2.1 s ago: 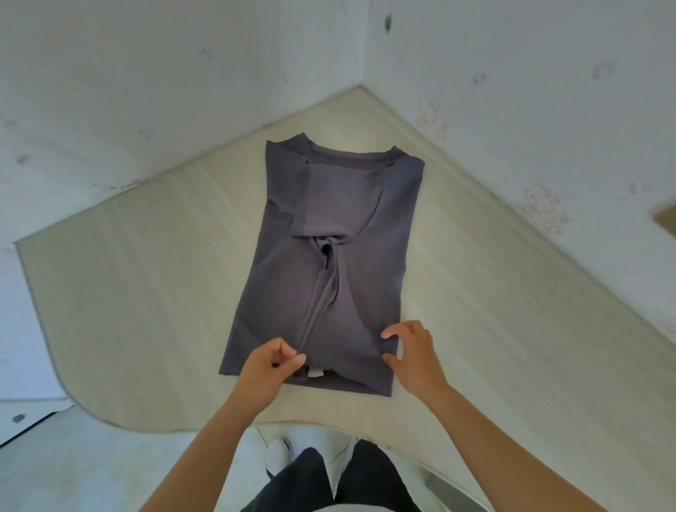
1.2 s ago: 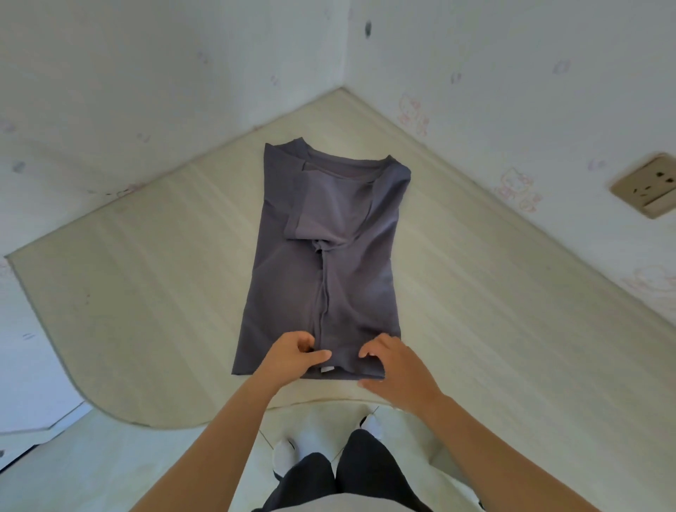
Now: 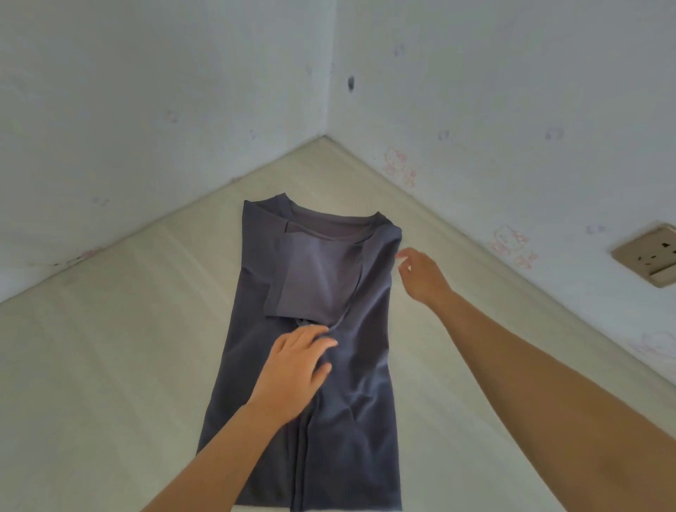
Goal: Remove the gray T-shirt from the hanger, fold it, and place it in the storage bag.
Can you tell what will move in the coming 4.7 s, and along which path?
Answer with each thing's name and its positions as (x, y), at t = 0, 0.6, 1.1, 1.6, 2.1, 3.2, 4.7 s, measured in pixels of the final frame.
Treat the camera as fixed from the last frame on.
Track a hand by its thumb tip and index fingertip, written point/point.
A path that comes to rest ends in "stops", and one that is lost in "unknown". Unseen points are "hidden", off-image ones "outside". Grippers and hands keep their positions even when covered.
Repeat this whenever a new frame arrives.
gray T-shirt: (312, 343) (317, 304) (324, 295) (315, 328) (311, 337) (304, 332) (318, 334)
left hand: (329, 361)/(336, 341) (300, 247)/(291, 243) (323, 262)/(322, 243) (228, 341)/(253, 321) (218, 430)/(255, 403) (200, 381)/(224, 339) (234, 303)/(239, 323)
right hand: (406, 267)/(397, 258) (387, 236)/(398, 240) (366, 246)/(365, 230) (395, 389)/(369, 344) (371, 450)/(342, 410) (396, 394)/(388, 346) (401, 323)/(396, 340)

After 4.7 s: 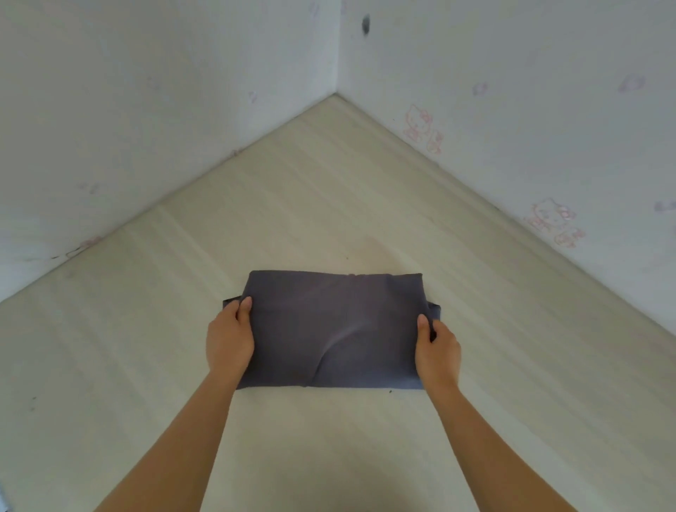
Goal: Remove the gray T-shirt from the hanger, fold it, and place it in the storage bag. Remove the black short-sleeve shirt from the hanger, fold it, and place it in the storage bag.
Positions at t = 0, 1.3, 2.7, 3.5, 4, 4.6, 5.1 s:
gray T-shirt: (334, 329) (334, 327) outside outside outside outside hidden
left hand: (243, 298)/(250, 317) (246, 335)/(209, 334) outside outside outside outside unknown
right hand: (425, 316)/(419, 334) (410, 325)/(433, 340) outside outside outside outside unknown

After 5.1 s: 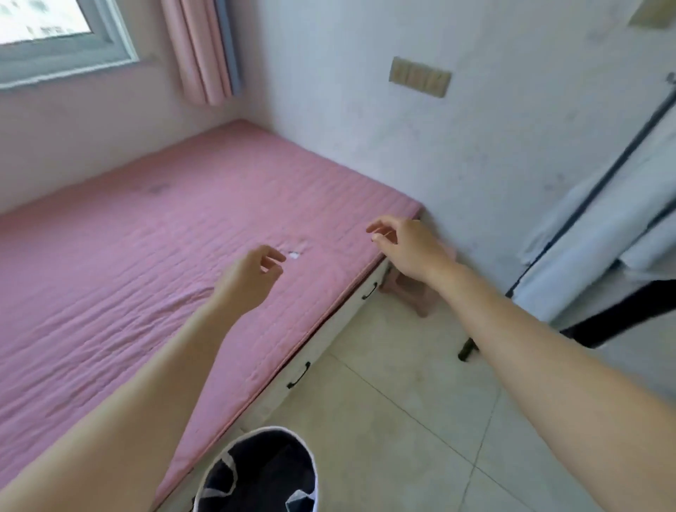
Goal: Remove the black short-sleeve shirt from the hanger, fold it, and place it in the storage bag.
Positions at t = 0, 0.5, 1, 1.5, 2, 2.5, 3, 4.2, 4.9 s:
black short-sleeve shirt: (623, 315) (623, 315) (623, 315) (623, 315) outside outside outside outside outside
left hand: (277, 268)/(283, 263) (671, 212)/outside outside outside outside outside outside outside outside
right hand: (375, 235)/(367, 234) outside outside outside outside outside outside outside outside

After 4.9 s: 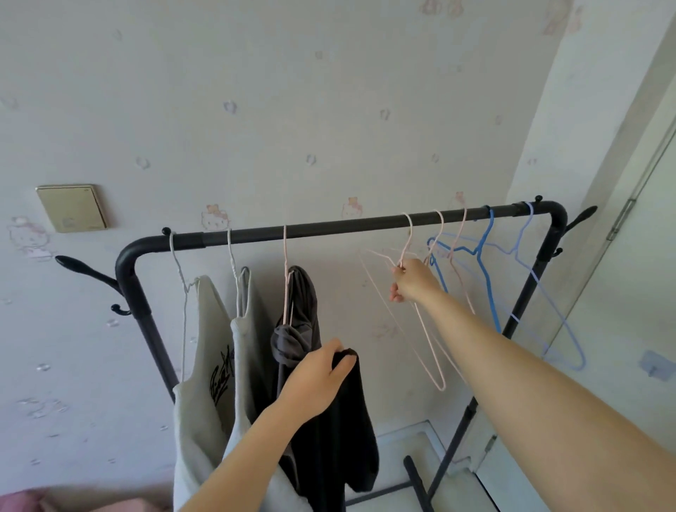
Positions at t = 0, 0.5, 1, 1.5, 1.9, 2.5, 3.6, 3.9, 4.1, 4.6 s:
black short-sleeve shirt: (340, 438) outside outside hidden hidden hidden hidden hidden hidden hidden
pale pink wire hanger: (405, 290) (389, 300) (389, 300) hidden hidden hidden hidden hidden hidden hidden
left hand: (354, 354)/(340, 368) (449, 451)/(416, 450) outside unknown
right hand: (396, 270)/(392, 275) (477, 441)/(463, 428) outside unknown

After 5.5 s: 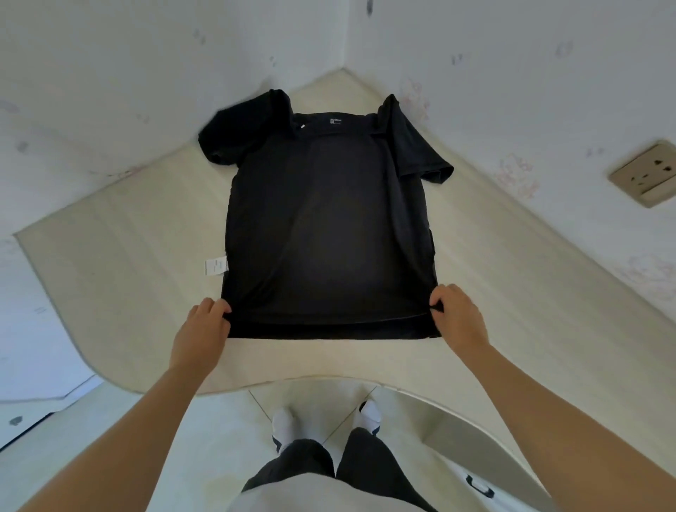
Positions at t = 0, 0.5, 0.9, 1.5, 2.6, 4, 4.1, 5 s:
black short-sleeve shirt: (330, 227) (326, 240) (326, 247) (329, 273) (334, 256) (320, 228) (316, 227) (346, 234)
left hand: (220, 318)/(225, 311) (196, 345)/(202, 336) (169, 375)/(185, 352) (227, 307)/(239, 309) (289, 149)/(283, 155) (194, 170)/(187, 173) (191, 160)/(186, 159) (265, 128)/(283, 111)
right hand: (438, 310)/(435, 307) (473, 342)/(466, 326) (502, 352)/(468, 344) (453, 283)/(434, 288) (373, 142)/(375, 150) (251, 143)/(256, 144) (226, 132)/(235, 150) (335, 161)/(338, 167)

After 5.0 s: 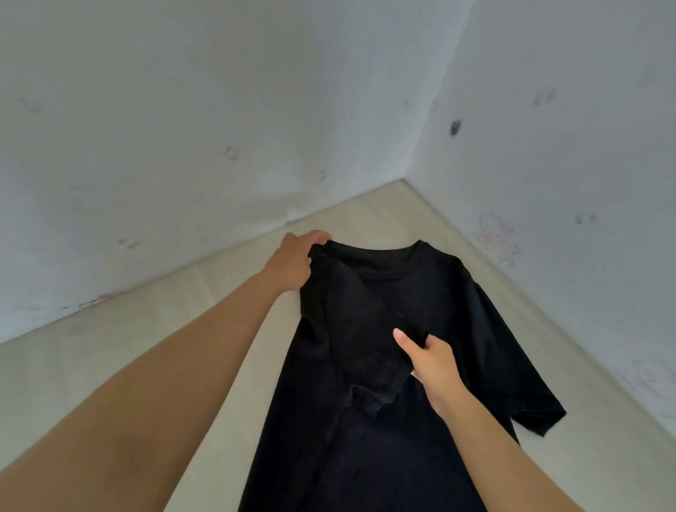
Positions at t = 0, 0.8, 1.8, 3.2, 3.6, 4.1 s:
black short-sleeve shirt: (386, 406) (397, 437) outside outside outside (430, 497)
left hand: (299, 258)/(328, 238) (314, 295)/(314, 261) outside outside/(322, 485) outside/(327, 474) (379, 494)/(367, 452)
right hand: (392, 331)/(393, 334) (418, 358)/(419, 364) outside (384, 358)/(426, 323) (418, 302)/(424, 298) (447, 398)/(438, 364)

